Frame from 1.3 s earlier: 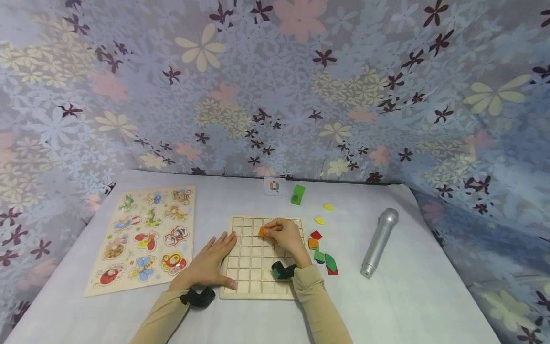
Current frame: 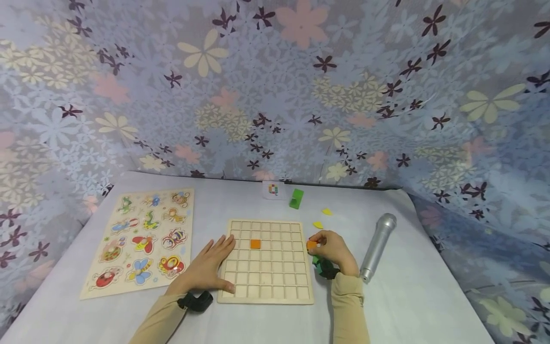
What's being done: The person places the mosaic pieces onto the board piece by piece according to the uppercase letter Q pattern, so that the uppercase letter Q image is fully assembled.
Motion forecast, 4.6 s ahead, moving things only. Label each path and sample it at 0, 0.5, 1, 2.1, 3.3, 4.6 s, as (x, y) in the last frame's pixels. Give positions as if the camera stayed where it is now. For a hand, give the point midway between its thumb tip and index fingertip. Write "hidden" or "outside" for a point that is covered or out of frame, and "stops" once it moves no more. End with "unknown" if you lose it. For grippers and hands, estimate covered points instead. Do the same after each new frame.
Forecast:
orange square tile: (311, 246) (304, 233) (257, 247) (255, 254) stops
yellow quarter-circle tile: (318, 225) (318, 225) (318, 225) hidden (307, 228) (278, 232)
right hand: (317, 245) (313, 231) (269, 243) (321, 217) (314, 224) (286, 229)

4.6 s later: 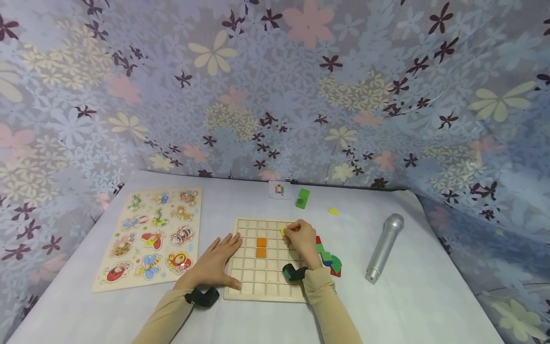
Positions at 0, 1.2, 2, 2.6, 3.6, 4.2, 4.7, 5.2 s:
yellow quarter-circle tile: (333, 211) hidden (334, 212) (317, 216) (262, 234) stops
right hand: (292, 229) (323, 211) (337, 209) (325, 211) (270, 230) (282, 223) (321, 220) (324, 235)

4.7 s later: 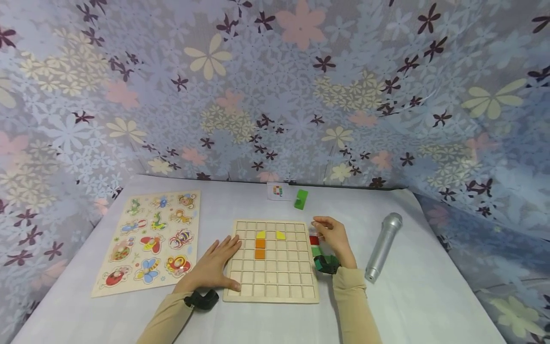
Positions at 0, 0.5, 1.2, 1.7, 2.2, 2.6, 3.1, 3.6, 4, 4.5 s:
red square tile: (314, 240) (314, 240) (313, 223) (278, 229) (269, 235) stops
red square tile: (336, 274) (336, 274) (336, 274) (336, 274) (336, 274) (336, 274) (336, 273) (339, 258) (332, 244) (284, 251)
dark green quarter-circle tile: (334, 259) (334, 259) (334, 259) (334, 259) (334, 259) (334, 259) (334, 259) (329, 249) (301, 235) (295, 233)
dark green quarter-circle tile: (336, 267) (336, 267) (336, 267) (336, 267) (336, 267) (336, 267) (336, 267) (332, 257) (324, 239) (326, 239)
right hand: (319, 220) (322, 235) (321, 222) (288, 225) (278, 233) (306, 223) (344, 260) (336, 255) (331, 242) (293, 247)

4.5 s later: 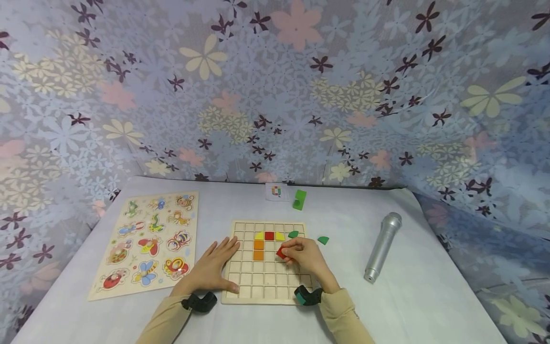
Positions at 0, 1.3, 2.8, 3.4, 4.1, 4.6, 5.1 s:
red square tile: (282, 252) (270, 267) stops
dark green quarter-circle tile: (293, 234) (296, 234) (283, 267) stops
dark green quarter-circle tile: (323, 240) (323, 240) (323, 240) (322, 239) (321, 239) (296, 239) (257, 265)
right hand: (291, 248) (300, 231) (290, 261) (308, 238) (327, 237) (302, 232) (263, 259)

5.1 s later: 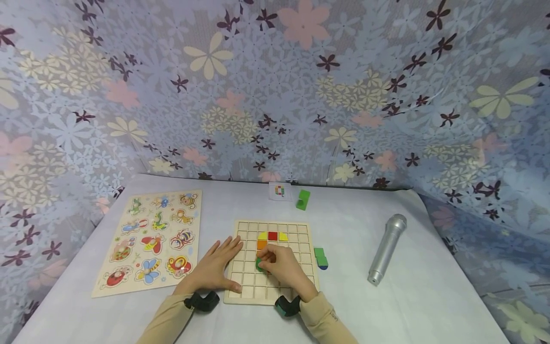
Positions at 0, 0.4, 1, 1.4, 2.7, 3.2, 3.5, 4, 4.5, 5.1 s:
light green square tile: (319, 251) (319, 251) (319, 251) (319, 251) (315, 242) (287, 243) (283, 246) stops
right hand: (266, 259) (268, 262) (268, 265) (311, 238) (323, 237) (296, 240) (292, 242) (292, 243) (318, 234) (326, 254)

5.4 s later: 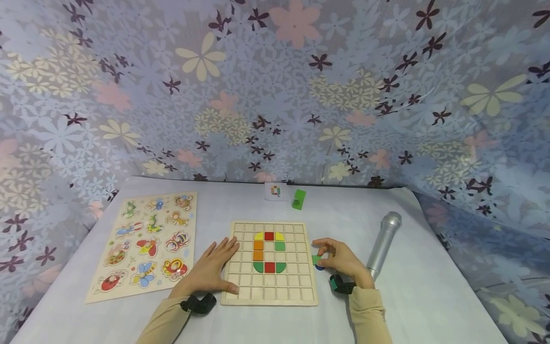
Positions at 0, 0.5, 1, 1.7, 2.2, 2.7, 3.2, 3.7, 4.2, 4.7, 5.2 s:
light green square tile: (316, 259) (319, 246) (317, 245) (290, 249) (280, 255) stops
small dark blue tile: (320, 268) (318, 253) (317, 254) (317, 254) (317, 254) (317, 254) (317, 254) (318, 251) (319, 249) (284, 272) hidden
right hand: (321, 251) (325, 245) (326, 242) (299, 243) (288, 251) (305, 241) (322, 245) (324, 241) (324, 243) (290, 265) unknown

